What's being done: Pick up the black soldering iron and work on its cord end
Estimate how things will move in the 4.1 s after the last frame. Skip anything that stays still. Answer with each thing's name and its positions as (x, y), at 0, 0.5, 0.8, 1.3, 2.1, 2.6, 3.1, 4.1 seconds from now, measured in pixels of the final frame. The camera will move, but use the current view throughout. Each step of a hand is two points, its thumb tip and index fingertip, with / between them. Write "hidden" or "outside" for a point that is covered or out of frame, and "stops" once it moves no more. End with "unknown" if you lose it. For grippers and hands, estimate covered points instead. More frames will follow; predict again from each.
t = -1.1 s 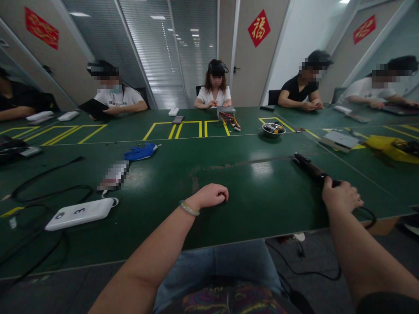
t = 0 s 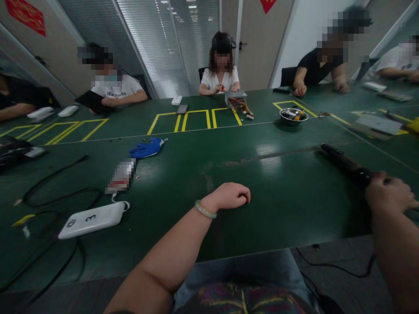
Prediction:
black corded soldering iron: (350, 167) (312, 166) (238, 166) (211, 173) stops
left hand: (244, 199)/(249, 204) (246, 196)/(250, 200) (242, 179)/(250, 174) (237, 170)/(235, 158) (238, 180)/(241, 173) stops
right hand: (381, 176)/(382, 181) (334, 167)/(332, 169) (258, 164)/(256, 163) (245, 177)/(240, 161) (256, 177)/(254, 175) (254, 181)/(253, 179) (257, 181)/(257, 182) (247, 178)/(249, 179)

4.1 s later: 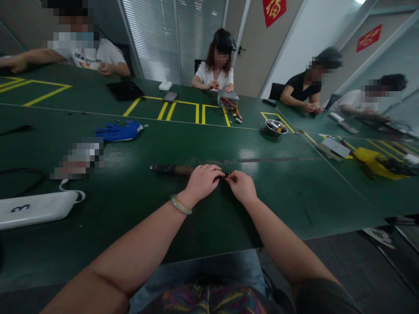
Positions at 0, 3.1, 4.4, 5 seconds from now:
black corded soldering iron: (189, 172) hidden (326, 179) (326, 179)
left hand: (218, 179)/(224, 176) (220, 197)/(224, 201) stops

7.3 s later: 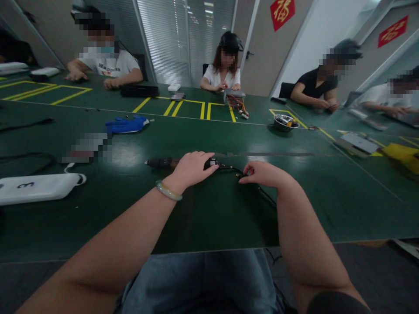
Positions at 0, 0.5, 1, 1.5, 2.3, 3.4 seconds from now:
black corded soldering iron: (183, 163) (180, 175) (178, 168) (179, 165) stops
left hand: (218, 166)/(215, 155) (225, 186)/(218, 174) (220, 174)/(215, 164) (218, 174)/(215, 162) (216, 170)/(220, 166) (216, 169)/(220, 166)
right hand: (240, 182)/(244, 175) (241, 185)/(242, 184) (235, 162)/(237, 163) (232, 172)/(230, 172) (229, 169)/(229, 168) (225, 168)/(223, 164)

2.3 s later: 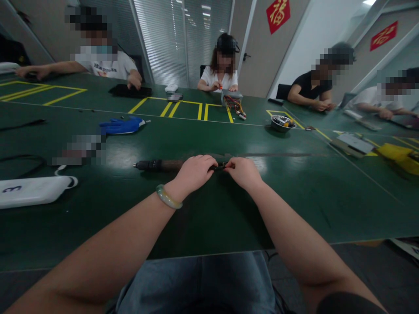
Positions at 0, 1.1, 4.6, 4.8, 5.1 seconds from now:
black corded soldering iron: (177, 165) (176, 165) hidden (322, 165) (282, 154)
left hand: (213, 171)/(217, 167) (213, 170)/(217, 167) (215, 197)/(223, 201) stops

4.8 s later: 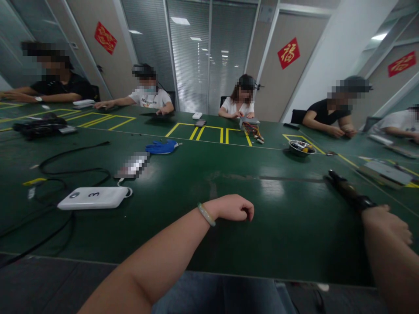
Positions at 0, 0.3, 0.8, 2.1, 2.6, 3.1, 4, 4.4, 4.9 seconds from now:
black corded soldering iron: (352, 194) (305, 179) (212, 179) (228, 189) (232, 190) (229, 189) (228, 189) stops
left hand: (244, 216)/(251, 221) (245, 216)/(251, 222) (243, 215)/(249, 222) (240, 194)/(243, 188) stops
right hand: (392, 201)/(390, 207) (328, 185)/(327, 193) (228, 175)/(227, 174) (256, 198)/(255, 196) (252, 197)/(253, 198) (252, 191)/(252, 191) (253, 193)/(254, 194) (248, 193)/(250, 192) (247, 193)/(249, 192)

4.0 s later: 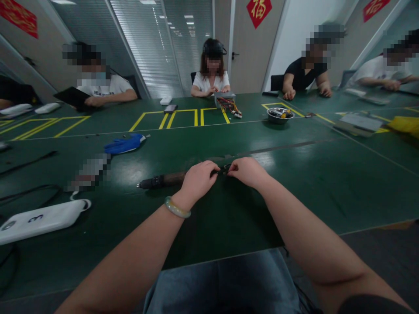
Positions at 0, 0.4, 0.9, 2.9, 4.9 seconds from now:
black corded soldering iron: (179, 178) (178, 179) (176, 179) (372, 172) (346, 161)
left hand: (216, 174)/(219, 171) (216, 175)/(219, 171) (216, 174)/(219, 172) (220, 197)/(222, 201) (222, 195)/(222, 199)

